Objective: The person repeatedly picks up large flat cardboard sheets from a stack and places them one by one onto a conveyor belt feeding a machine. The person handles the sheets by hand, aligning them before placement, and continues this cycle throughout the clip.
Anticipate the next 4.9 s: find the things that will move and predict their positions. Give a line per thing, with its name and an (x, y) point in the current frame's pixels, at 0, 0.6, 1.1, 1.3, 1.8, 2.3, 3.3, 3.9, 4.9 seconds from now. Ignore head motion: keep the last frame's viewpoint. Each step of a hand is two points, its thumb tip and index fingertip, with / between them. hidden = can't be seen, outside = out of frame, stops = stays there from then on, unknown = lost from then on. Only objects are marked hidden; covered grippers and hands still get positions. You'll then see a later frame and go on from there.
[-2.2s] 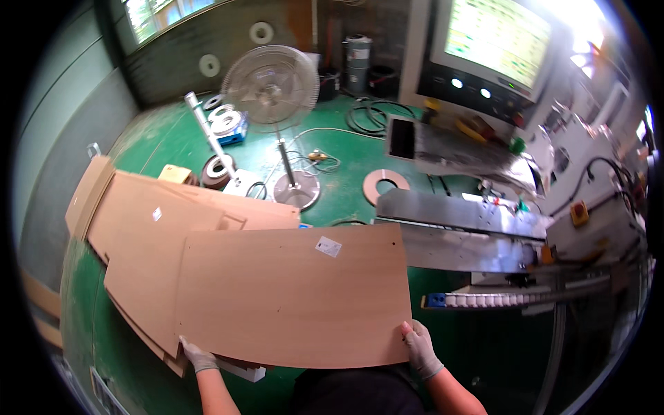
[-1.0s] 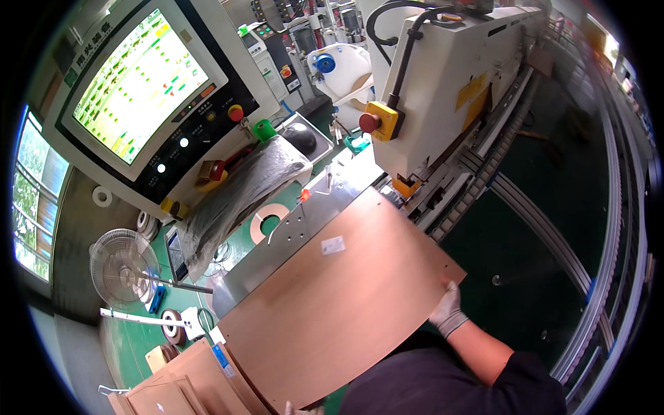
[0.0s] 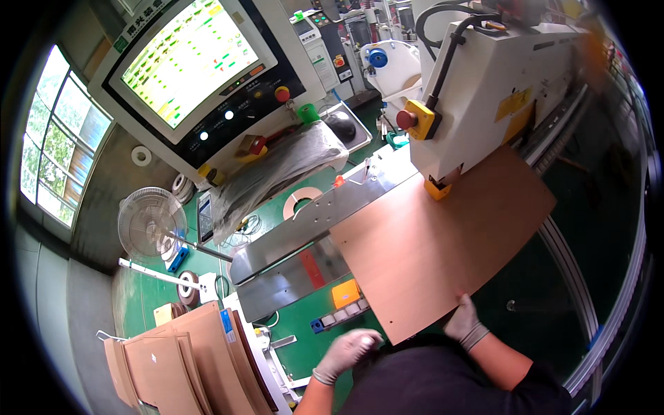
rectangular brown panel with white label: (446, 239) (490, 207) (521, 172) (598, 111) stops
square brown panel with white label: (159, 373) (159, 373) (159, 373) (159, 373) (159, 373) (172, 387) (173, 395) (187, 369) (339, 352)
left hand: (369, 339)/(373, 332) (352, 323)/(340, 314) (356, 319)/(344, 313) (357, 316)/(344, 307) (256, 394)/(259, 392) outside outside/(242, 413) outside (262, 393)/(271, 388)
right hand: (460, 286)/(442, 283) (500, 254)/(486, 247) (534, 228)/(528, 226) (497, 224)/(492, 222) (338, 306)/(347, 301) (334, 300)/(347, 291) (253, 385)/(260, 388) (298, 358)/(308, 353) (467, 341)/(458, 342)

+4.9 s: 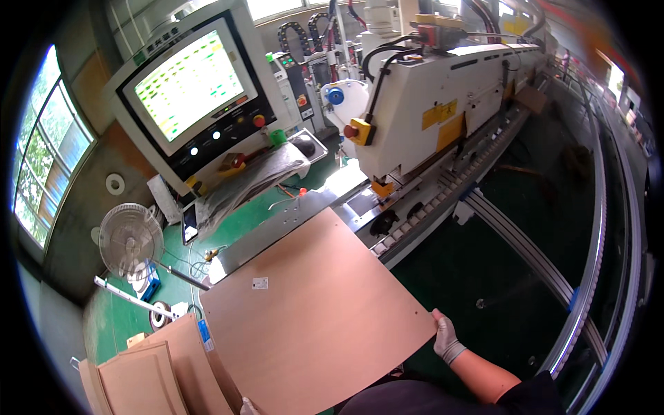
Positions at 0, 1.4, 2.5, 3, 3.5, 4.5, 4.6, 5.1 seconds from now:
square brown panel with white label: (311, 316) (425, 245) (468, 223) stops
square brown panel with corner holes: (135, 384) (135, 384) (135, 384) (135, 384) (135, 384) outside outside outside
left hand: (242, 399)/(250, 396) (372, 329)/(372, 334) outside outside outside outside outside outside
right hand: (432, 314)/(424, 318) (445, 298)/(430, 295) (294, 406)/(295, 397) (340, 352)/(347, 354) (349, 356)/(352, 356) (324, 355)/(331, 353) (317, 358)/(322, 357) outside

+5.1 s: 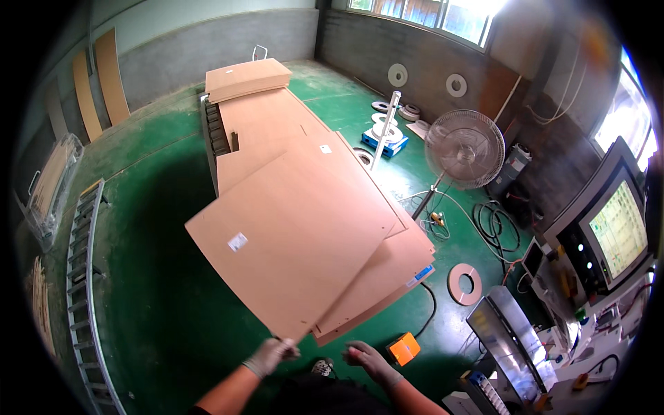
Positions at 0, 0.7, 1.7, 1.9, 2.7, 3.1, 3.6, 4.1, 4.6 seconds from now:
square brown panel with corner holes: (296, 241) (401, 298) (522, 412) outside hidden hidden outside hidden hidden
large grooved brown panel: (290, 154) (290, 154) (290, 154) (290, 154) (290, 154) (290, 154) (290, 154) (290, 154) (295, 205)
left hand: (289, 340)/(295, 350) (235, 296)/(247, 299) (369, 334)/(368, 336) (386, 351)/(384, 354) (439, 404)/(429, 407) outside outside/(393, 409) (331, 338)/(328, 341) (225, 274)/(233, 277)
right hand: (353, 346)/(345, 347) (417, 365)/(407, 362) outside outside outside outside outside outside (403, 406)/(403, 402)

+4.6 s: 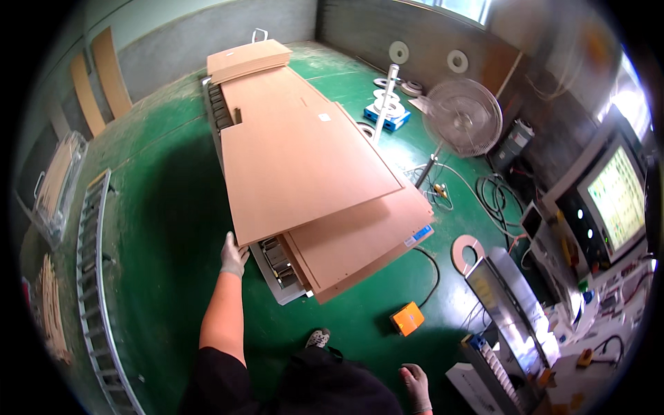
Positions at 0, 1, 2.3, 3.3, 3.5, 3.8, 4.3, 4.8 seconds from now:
large grooved brown panel: (301, 171) (331, 233) (428, 321) (495, 409) (499, 412) outside outside outside
left hand: (233, 234)/(240, 239) (243, 260)/(247, 258) (310, 226)/(315, 232) (348, 315)/(343, 314) (350, 328)/(345, 326) (377, 368)/(369, 359) (429, 406)/(420, 408) (338, 362)/(331, 357)
right hand: (404, 370)/(404, 367) (387, 316)/(380, 311) (421, 403)/(407, 403) outside outside outside outside outside

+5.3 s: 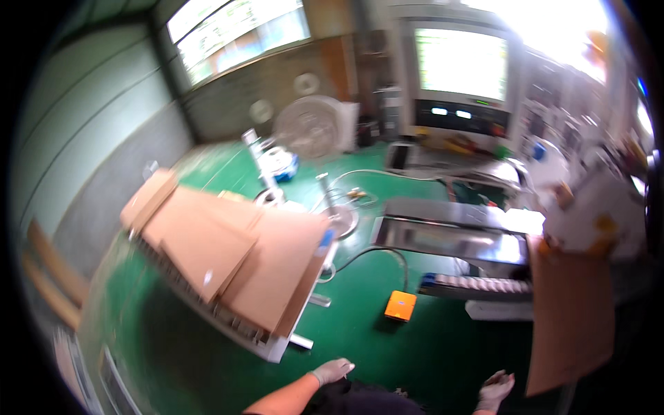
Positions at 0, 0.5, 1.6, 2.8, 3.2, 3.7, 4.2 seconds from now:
long grooved brown panel: (205, 249) (205, 249) (227, 275) (378, 263) (437, 268) (496, 259) (534, 252)
left hand: (352, 365)/(348, 368) (237, 326)/(245, 326) (283, 336)/(297, 338) (288, 291)/(301, 293) (340, 295)/(349, 299) (409, 326)/(405, 330) (453, 291)/(454, 288)
right hand: (513, 374)/(505, 373) (346, 328)/(342, 334) (293, 323)/(290, 328) (495, 324)/(486, 319) (453, 313)/(446, 306) (514, 318)/(510, 312) (505, 319)/(497, 314)

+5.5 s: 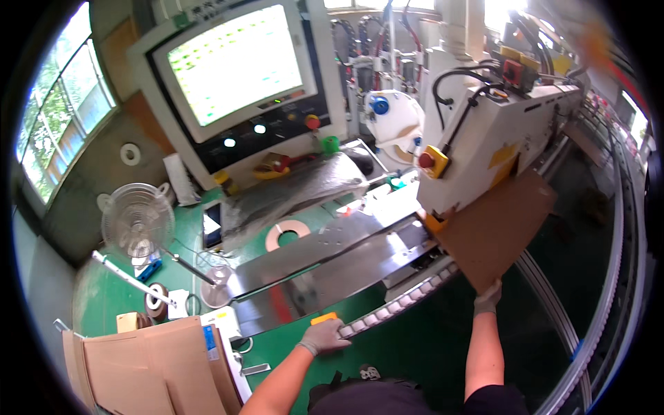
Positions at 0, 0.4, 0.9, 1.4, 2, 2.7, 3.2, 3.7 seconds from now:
long grooved brown panel: (500, 228) (479, 321) stops
long plain brown panel with white label: (133, 399) (133, 399) (133, 399) (146, 404) (161, 404) (212, 389) (253, 365) (306, 327)
left hand: (348, 344)/(338, 333) (301, 375)/(300, 372) outside outside outside outside (194, 414)/(201, 407) (231, 395)/(238, 385)
right hand: (494, 277)/(489, 271) (360, 377)/(358, 376) (345, 364)/(346, 364) (332, 402)/(334, 398) outside (288, 378)/(291, 378) (382, 347)/(374, 344) (375, 339)/(365, 334)

